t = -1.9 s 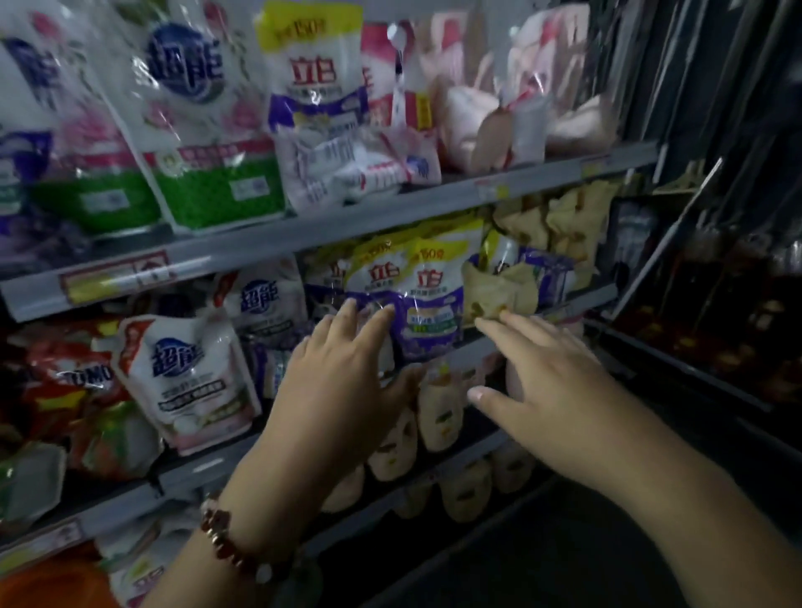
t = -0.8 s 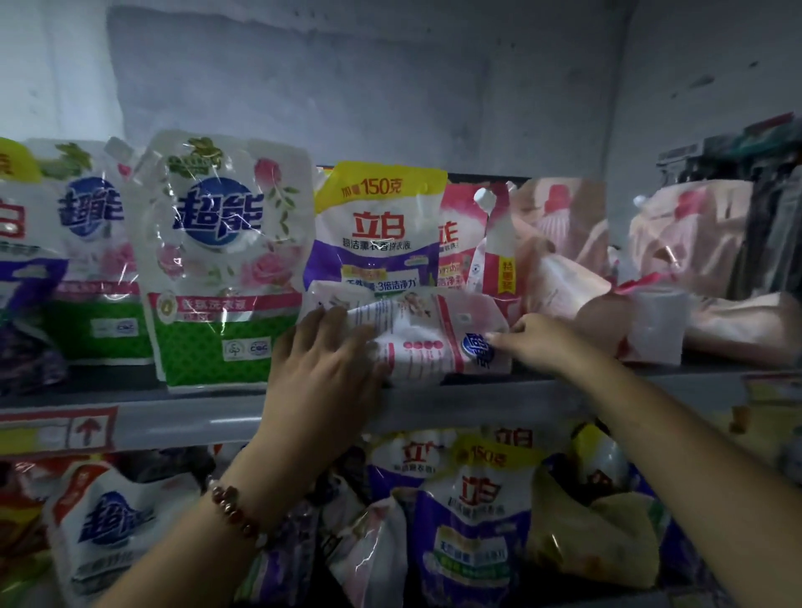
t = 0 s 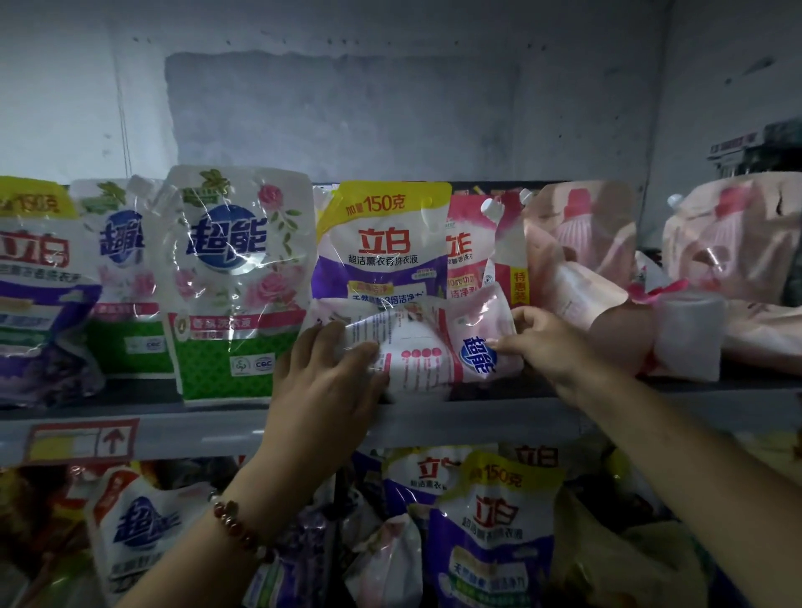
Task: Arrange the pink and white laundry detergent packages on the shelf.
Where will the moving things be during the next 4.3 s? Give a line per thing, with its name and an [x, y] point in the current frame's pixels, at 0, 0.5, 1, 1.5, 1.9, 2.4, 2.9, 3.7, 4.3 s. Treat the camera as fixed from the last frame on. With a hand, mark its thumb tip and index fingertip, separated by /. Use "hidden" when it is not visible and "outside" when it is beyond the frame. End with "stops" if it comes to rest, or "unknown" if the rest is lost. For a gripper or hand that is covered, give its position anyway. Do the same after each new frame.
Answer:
white and pink detergent pouch with blue logo: [414, 343] [414, 332] [422, 276] [405, 269] [378, 284] [378, 284] [376, 275] [376, 286] [376, 286]
left hand: [381, 378]/[371, 358] [371, 378]/[363, 340] [371, 362]/[371, 313] [385, 358]/[371, 299] [395, 365]/[370, 298] [401, 364]/[373, 291] [444, 322]/[424, 251] [632, 339]/[603, 287] [583, 344]/[586, 284]
right hand: [482, 341]/[487, 330] [488, 298]/[486, 284] [473, 201]/[465, 193] [397, 155]/[395, 159] [381, 185]/[365, 183] [384, 193]/[374, 148] [444, 235]/[439, 175] [626, 266]/[627, 286] [539, 251]/[555, 260]

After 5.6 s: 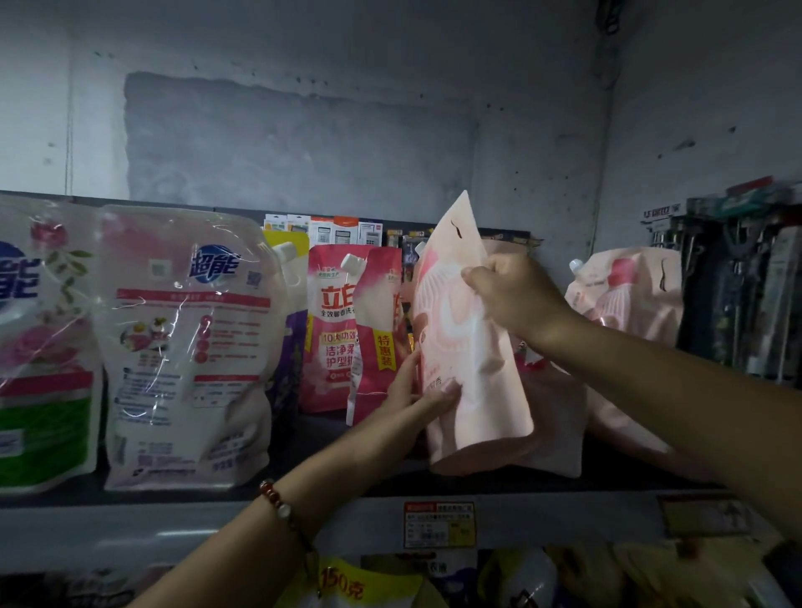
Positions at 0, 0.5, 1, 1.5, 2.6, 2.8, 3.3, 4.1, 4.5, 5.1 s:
peach-pink detergent pouch: [470, 345] [494, 300] [405, 319] [369, 337] stops
white and pink detergent pouch with red logo: [551, 420] [551, 420] [551, 420] [551, 420] [551, 420] [551, 420] [637, 434] [583, 407] [561, 408] [541, 413]
left hand: [466, 383]/[432, 341] [485, 374]/[451, 324] [423, 392]/[361, 308] [404, 413]/[315, 321] [555, 480]/[529, 367] [584, 450]/[560, 356] [600, 373]/[554, 349] [531, 399]/[498, 370] [504, 402]/[490, 387] [501, 416]/[499, 405]
right hand: [466, 266]/[479, 298] [506, 217]/[517, 260] [454, 285]/[453, 305] [435, 334]/[434, 348] [600, 422]/[600, 378] [630, 427]/[629, 393] [635, 401]/[619, 381] [560, 353]/[567, 365] [543, 368]/[544, 369] [518, 357]/[514, 344]

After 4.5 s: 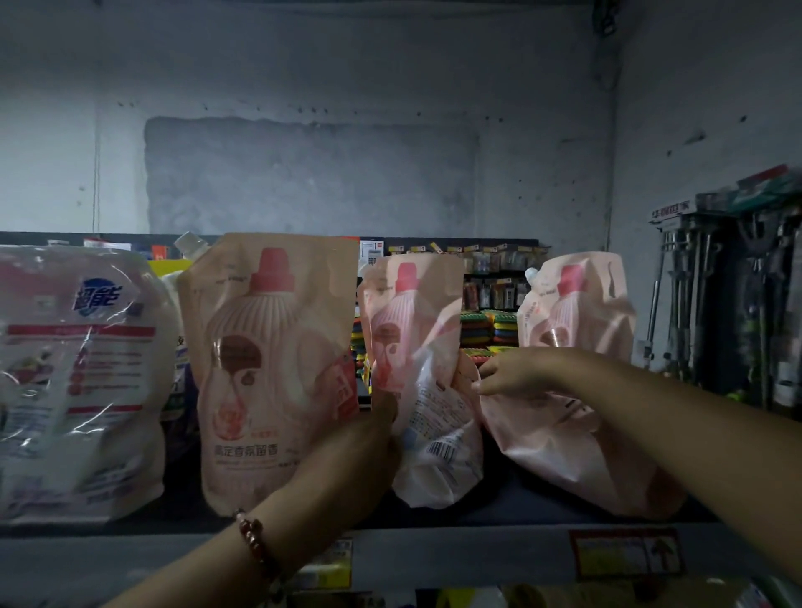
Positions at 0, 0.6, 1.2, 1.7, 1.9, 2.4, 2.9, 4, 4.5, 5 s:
white and pink detergent pouch with red logo: [435, 432] [435, 437] [435, 436] [424, 413] [411, 369] [403, 380] [404, 367] stops
peach-pink detergent pouch: [579, 445] [579, 445] [579, 445] [579, 445] [579, 445] [579, 445] [579, 445] [597, 454] [613, 457] [582, 444]
left hand: [403, 425]/[396, 409] [397, 441]/[397, 429] [395, 468]/[398, 450] [413, 451]/[397, 382] [388, 428]/[372, 388] [395, 453]/[344, 355] [412, 454]/[402, 388] [581, 443]/[597, 407] [560, 464]/[580, 403] [559, 454]/[560, 403]
right hand: [469, 386]/[480, 386] [445, 374]/[446, 361] [447, 349]/[456, 348] [445, 300]/[447, 295] [415, 244]/[416, 242] [355, 283]/[362, 274] [409, 320]/[406, 261] [555, 387]/[568, 411] unknown

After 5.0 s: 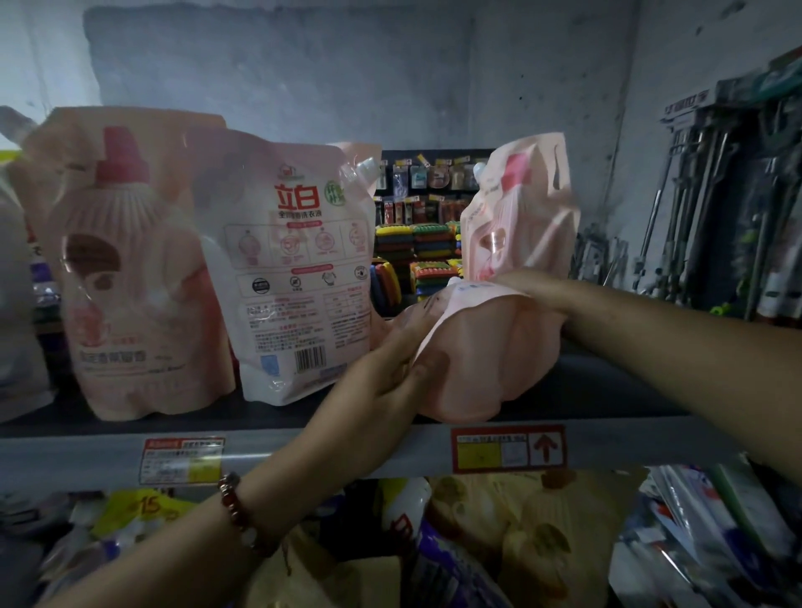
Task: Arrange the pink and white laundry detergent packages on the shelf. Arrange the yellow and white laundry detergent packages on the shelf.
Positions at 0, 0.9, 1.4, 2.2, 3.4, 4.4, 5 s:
peach-pink detergent pouch: [476, 345] [478, 293] [505, 248] [486, 274] [486, 342] stops
yellow, white and purple detergent pouch: hidden hidden hidden hidden [430, 606] [430, 606] [443, 584]
left hand: [437, 354]/[449, 302] [454, 284]/[470, 307] [526, 279]/[436, 209] [519, 336]/[460, 216] outside/[388, 534] outside outside
right hand: [482, 287]/[478, 304] [455, 173]/[472, 210] [520, 125]/[538, 171] [575, 250]/[563, 273] outside/[462, 486] outside [433, 572]/[455, 570]

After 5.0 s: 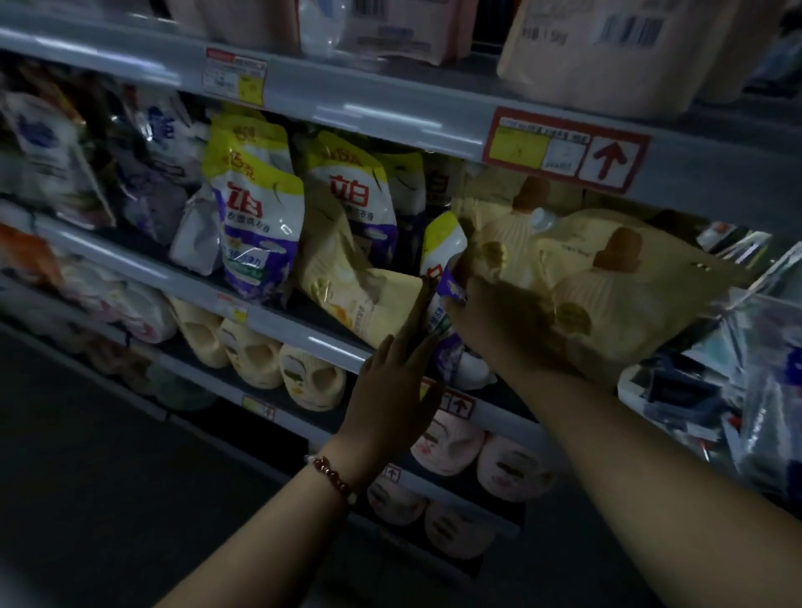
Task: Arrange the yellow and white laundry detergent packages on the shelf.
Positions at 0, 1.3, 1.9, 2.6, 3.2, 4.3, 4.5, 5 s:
yellow, white and purple detergent pouch: [449, 301] [501, 263] [501, 276] stops
pale yellow detergent pouch: [351, 278] [351, 278] [351, 278] [351, 278] [351, 278] [365, 281] [369, 280] [375, 272]
left hand: [445, 382]/[438, 323] [504, 333]/[463, 292] [482, 360]/[445, 307] [428, 402]/[405, 333] [360, 354]/[338, 298] [343, 349]/[344, 300] [339, 332]/[333, 295] [355, 293]/[367, 302]
right hand: [446, 295]/[467, 306] [516, 322]/[522, 333] [494, 361]/[502, 360] [466, 416]/[473, 347] [357, 322]/[362, 271] [348, 260]/[363, 257] [355, 258]/[370, 260] [363, 254]/[378, 263]

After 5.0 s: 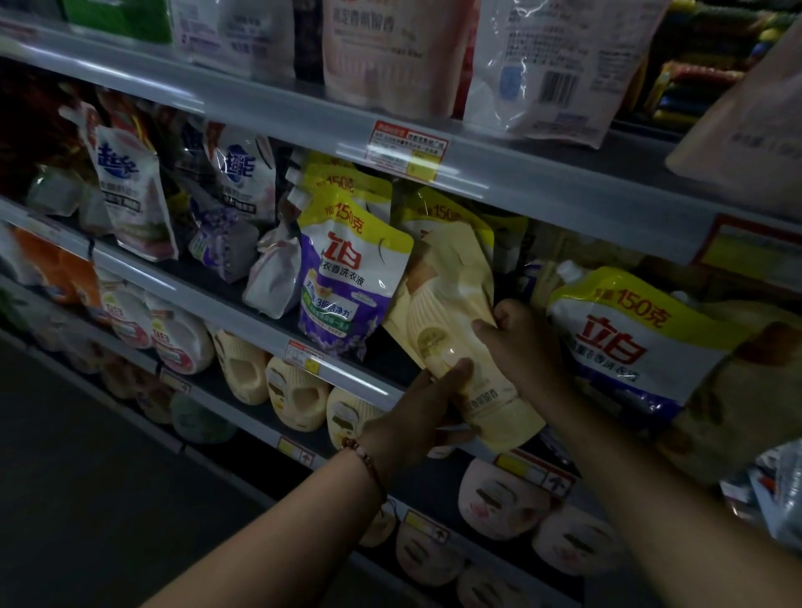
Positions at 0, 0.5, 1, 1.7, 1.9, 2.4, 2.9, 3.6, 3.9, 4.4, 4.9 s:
pale yellow detergent pouch: [464, 332] [485, 324] [487, 300] [488, 297] [470, 315] stops
small white detergent pouch: [274, 272] [274, 272] [274, 272] [274, 272] [274, 272] [274, 272] [274, 272] [274, 272] [274, 272] [269, 266] [260, 260]
left hand: [467, 363]/[469, 369] [486, 367]/[477, 354] [460, 354]/[433, 301] [454, 396]/[446, 339] [438, 437]/[432, 373] [346, 513]/[326, 441] [119, 464]/[110, 380] [212, 324]/[208, 272] [247, 299]/[242, 258] [247, 287]/[257, 280] [223, 287]/[225, 295]
right hand: [473, 321]/[495, 334] [497, 334]/[513, 347] [486, 343]/[492, 338] [467, 388]/[481, 351] [464, 448]/[485, 378] [388, 521]/[399, 429] [130, 507]/[184, 400] [204, 298]/[234, 250] [228, 245]/[246, 218] [251, 233]/[285, 238] [268, 226]/[280, 235]

